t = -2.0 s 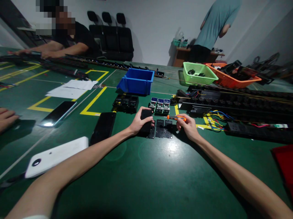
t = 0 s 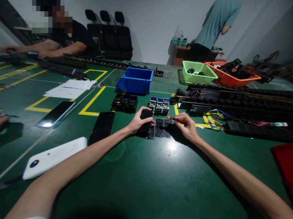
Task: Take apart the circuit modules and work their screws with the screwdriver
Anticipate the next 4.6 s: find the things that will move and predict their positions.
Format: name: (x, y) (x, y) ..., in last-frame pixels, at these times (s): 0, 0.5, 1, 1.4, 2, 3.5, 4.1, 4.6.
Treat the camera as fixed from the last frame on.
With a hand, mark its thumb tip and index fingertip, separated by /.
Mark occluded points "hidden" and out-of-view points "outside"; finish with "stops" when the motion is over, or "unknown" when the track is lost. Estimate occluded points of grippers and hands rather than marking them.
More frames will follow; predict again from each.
right hand: (176, 122)/(176, 120) (175, 123)/(174, 121) (175, 121)/(173, 121) (178, 119)/(178, 116) (177, 118)/(175, 118) (177, 117)/(179, 122) (178, 118)/(178, 116) (178, 117)/(180, 125)

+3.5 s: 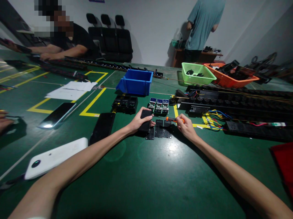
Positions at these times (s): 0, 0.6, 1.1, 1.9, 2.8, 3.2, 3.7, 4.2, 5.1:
right hand: (176, 118)/(178, 122) (178, 118)/(177, 117) (177, 117)/(179, 125) (177, 118)/(178, 124) (175, 119)/(175, 123) (174, 119)/(174, 121) (169, 123)/(167, 120) (169, 117)/(170, 121) (167, 121)/(168, 121)

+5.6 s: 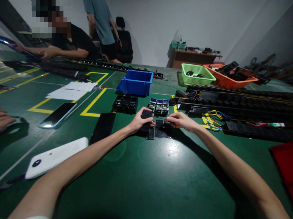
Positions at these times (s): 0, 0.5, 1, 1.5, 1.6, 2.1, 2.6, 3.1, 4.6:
orange-handled screwdriver: (169, 120) (169, 119) (169, 115) stops
right hand: (167, 118)/(167, 123) (166, 121)/(168, 123) (167, 118)/(167, 116) (170, 116)/(169, 116) (171, 117)/(169, 116) (172, 111)/(173, 116) (171, 112)/(171, 117) (172, 112)/(170, 115) (172, 111)/(172, 114)

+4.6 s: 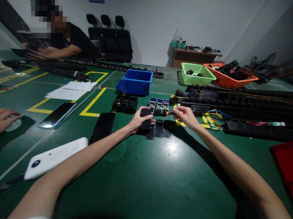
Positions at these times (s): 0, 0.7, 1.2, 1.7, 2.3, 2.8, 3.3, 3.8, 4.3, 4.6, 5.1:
right hand: (173, 111)/(172, 113) (172, 116)/(171, 110) (171, 118)/(172, 115) (170, 113)/(171, 121) (169, 119)/(168, 117) (168, 117)/(169, 121) (169, 119)/(168, 117) (169, 118)/(169, 123) (169, 119)/(171, 117) (169, 118)/(168, 117) (168, 116)/(169, 122)

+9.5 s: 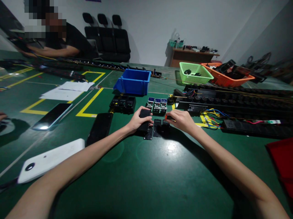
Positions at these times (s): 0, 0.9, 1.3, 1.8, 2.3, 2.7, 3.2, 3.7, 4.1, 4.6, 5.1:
orange-handled screwdriver: (168, 117) (168, 118) (168, 117) (168, 118) (169, 117) (168, 117) (169, 116) (171, 112) (175, 117) stops
left hand: (153, 117)/(149, 111) (153, 118)/(149, 111) (152, 117)/(149, 111) (152, 118)/(149, 111) (152, 118)/(149, 111) (152, 117)/(149, 111) (153, 117)/(149, 111) (151, 116)/(148, 110) (147, 111)/(148, 105) (147, 111)/(147, 108) (145, 109)/(147, 108)
right hand: (166, 120)/(166, 117) (164, 122)/(166, 118) (166, 120)/(167, 118) (165, 120)/(168, 121) (166, 120)/(166, 117) (165, 120)/(166, 119) (166, 121)/(167, 118) (169, 114)/(170, 113) (175, 119)/(176, 117) (173, 120)/(174, 118) (172, 121)/(173, 119)

